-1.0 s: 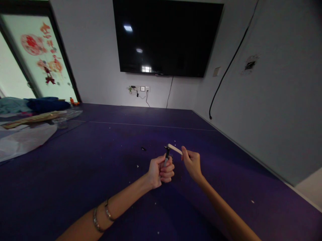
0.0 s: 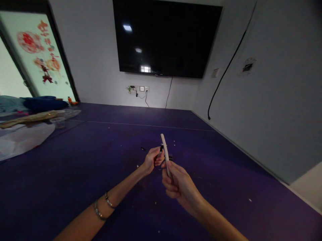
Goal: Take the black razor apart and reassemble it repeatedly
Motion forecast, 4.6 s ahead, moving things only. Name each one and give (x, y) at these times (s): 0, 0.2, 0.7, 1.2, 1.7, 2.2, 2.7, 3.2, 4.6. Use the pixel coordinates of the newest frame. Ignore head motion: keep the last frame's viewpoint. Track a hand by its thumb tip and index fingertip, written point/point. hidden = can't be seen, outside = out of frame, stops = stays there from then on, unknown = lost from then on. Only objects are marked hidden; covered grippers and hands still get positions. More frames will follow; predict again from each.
white toothbrush: (166, 155) (164, 167) (170, 161) (165, 164) (167, 165) (170, 160) (166, 167) (177, 146) (177, 148)
right hand: (167, 162)/(164, 169) (166, 173)/(162, 181) (167, 173)/(164, 179) (165, 174)/(161, 181) (168, 173)/(164, 180) (167, 173)/(164, 178) (166, 175)/(162, 180) (184, 150)/(180, 156) (184, 150)/(180, 149)

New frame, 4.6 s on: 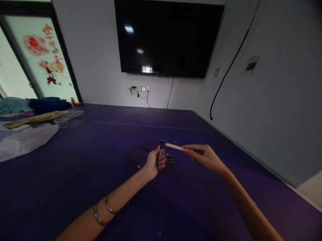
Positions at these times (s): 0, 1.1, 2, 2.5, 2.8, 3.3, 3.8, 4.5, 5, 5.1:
black and grey razor handle: (160, 154) (164, 161) (164, 161) (164, 156) (159, 145) (156, 143) (159, 145) (161, 152) stops
white toothbrush: (178, 148) (174, 149) (175, 148) (179, 142) (181, 137) (166, 172) (163, 174) stops
left hand: (161, 146)/(163, 153) (163, 154)/(167, 159) (163, 153)/(166, 159) (163, 149)/(167, 155) (159, 138)/(163, 144) (160, 137)/(162, 141) (162, 139)/(164, 143) (163, 147)/(165, 151) stops
right hand: (185, 150)/(181, 149) (180, 150)/(177, 151) (181, 150)/(179, 150) (183, 147)/(181, 144) (183, 143)/(179, 143) (166, 165)/(168, 172) (162, 167)/(166, 170) (172, 158)/(170, 157) stops

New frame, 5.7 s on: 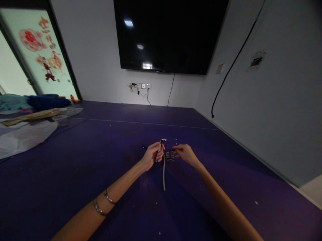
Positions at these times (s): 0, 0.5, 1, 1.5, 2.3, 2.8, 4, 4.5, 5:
black and grey razor handle: (159, 150) (166, 150) (167, 152) (168, 153) (168, 153) (167, 152) (160, 151) (162, 151) (155, 164)
black razor blade cartridge: (173, 151) (171, 141) (168, 142) (168, 143) (168, 142) (168, 142) (160, 136) (164, 136) (158, 154)
left hand: (162, 145)/(164, 149) (169, 152)/(168, 151) (170, 153)/(168, 153) (170, 154)/(168, 154) (170, 153)/(168, 154) (171, 153)/(169, 153) (165, 145)/(160, 144) (164, 143)/(162, 144) (144, 128)/(145, 132)
right hand: (177, 150)/(171, 148) (176, 142)/(174, 137) (174, 143)/(172, 137) (174, 143)/(171, 139) (173, 144)/(174, 141) (175, 143)/(177, 142) (164, 157)/(164, 159) (160, 155)/(162, 160) (158, 162)/(161, 169)

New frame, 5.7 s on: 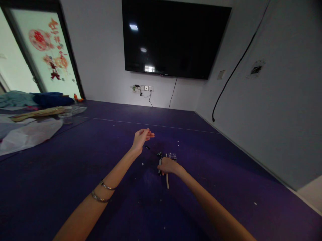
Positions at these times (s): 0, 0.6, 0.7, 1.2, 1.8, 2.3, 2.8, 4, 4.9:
black razor blade cartridge: (147, 147) (147, 146) (146, 146) (147, 147) (147, 147) (169, 149) (170, 150) (172, 152) (172, 155)
left hand: (149, 129)/(151, 133) (148, 145)/(147, 144) (148, 147)/(146, 144) (149, 149)/(148, 144) (148, 148)/(148, 144) (170, 154)/(171, 145) (170, 155)/(172, 148) (168, 153)/(171, 150) (170, 161)/(174, 154)
right hand: (160, 168)/(162, 175) (174, 156)/(177, 163) (178, 155)/(180, 162) (179, 155)/(180, 161) (178, 154)/(178, 159) (175, 150)/(173, 150) (175, 151)/(173, 150) (176, 153)/(174, 152) (176, 156)/(174, 155)

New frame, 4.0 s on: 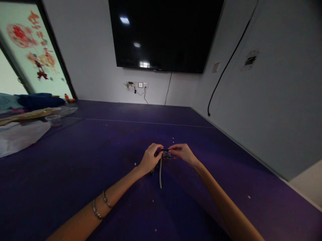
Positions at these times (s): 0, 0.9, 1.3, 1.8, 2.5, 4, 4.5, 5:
black and grey razor handle: (152, 171) (152, 171) (152, 171) (152, 171) (152, 171) (154, 165) (158, 153) (163, 152)
black razor blade cartridge: hidden hidden hidden hidden hidden (154, 153) (159, 142) (165, 142)
left hand: (161, 152)/(164, 149) (165, 159)/(168, 151) (165, 158)/(169, 151) (165, 157)/(169, 151) (165, 159)/(169, 151) (157, 164)/(154, 164) (159, 157)/(154, 160) (162, 157)/(158, 159)
right hand: (169, 151)/(168, 150) (171, 154)/(169, 153) (171, 154)/(168, 153) (171, 154)/(168, 154) (170, 155)/(167, 154) (179, 149)/(175, 149) (176, 148)/(176, 147) (162, 150)/(164, 149)

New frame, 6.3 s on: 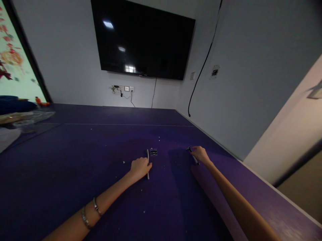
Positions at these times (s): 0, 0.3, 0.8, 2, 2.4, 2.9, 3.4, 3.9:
white toothbrush: (148, 164) (148, 164) (151, 159) (201, 153) (201, 157) stops
clear razor cartridge case: (154, 152) (154, 152) (154, 152) (154, 152) (154, 152) (153, 152) (156, 152) (172, 160)
left hand: (151, 163)/(147, 166) (149, 163)/(146, 166) (152, 159)/(150, 162) (152, 153)/(149, 148) (154, 156)/(152, 146) (153, 155)/(153, 147) (156, 156)/(156, 148) (171, 166)/(170, 154)
right hand: (192, 153)/(191, 149) (192, 153)/(190, 150) (181, 148)/(181, 146) (198, 148)/(196, 148) (198, 152)/(196, 153) (197, 153)/(195, 155) (191, 148)/(189, 144) (175, 169)/(170, 156)

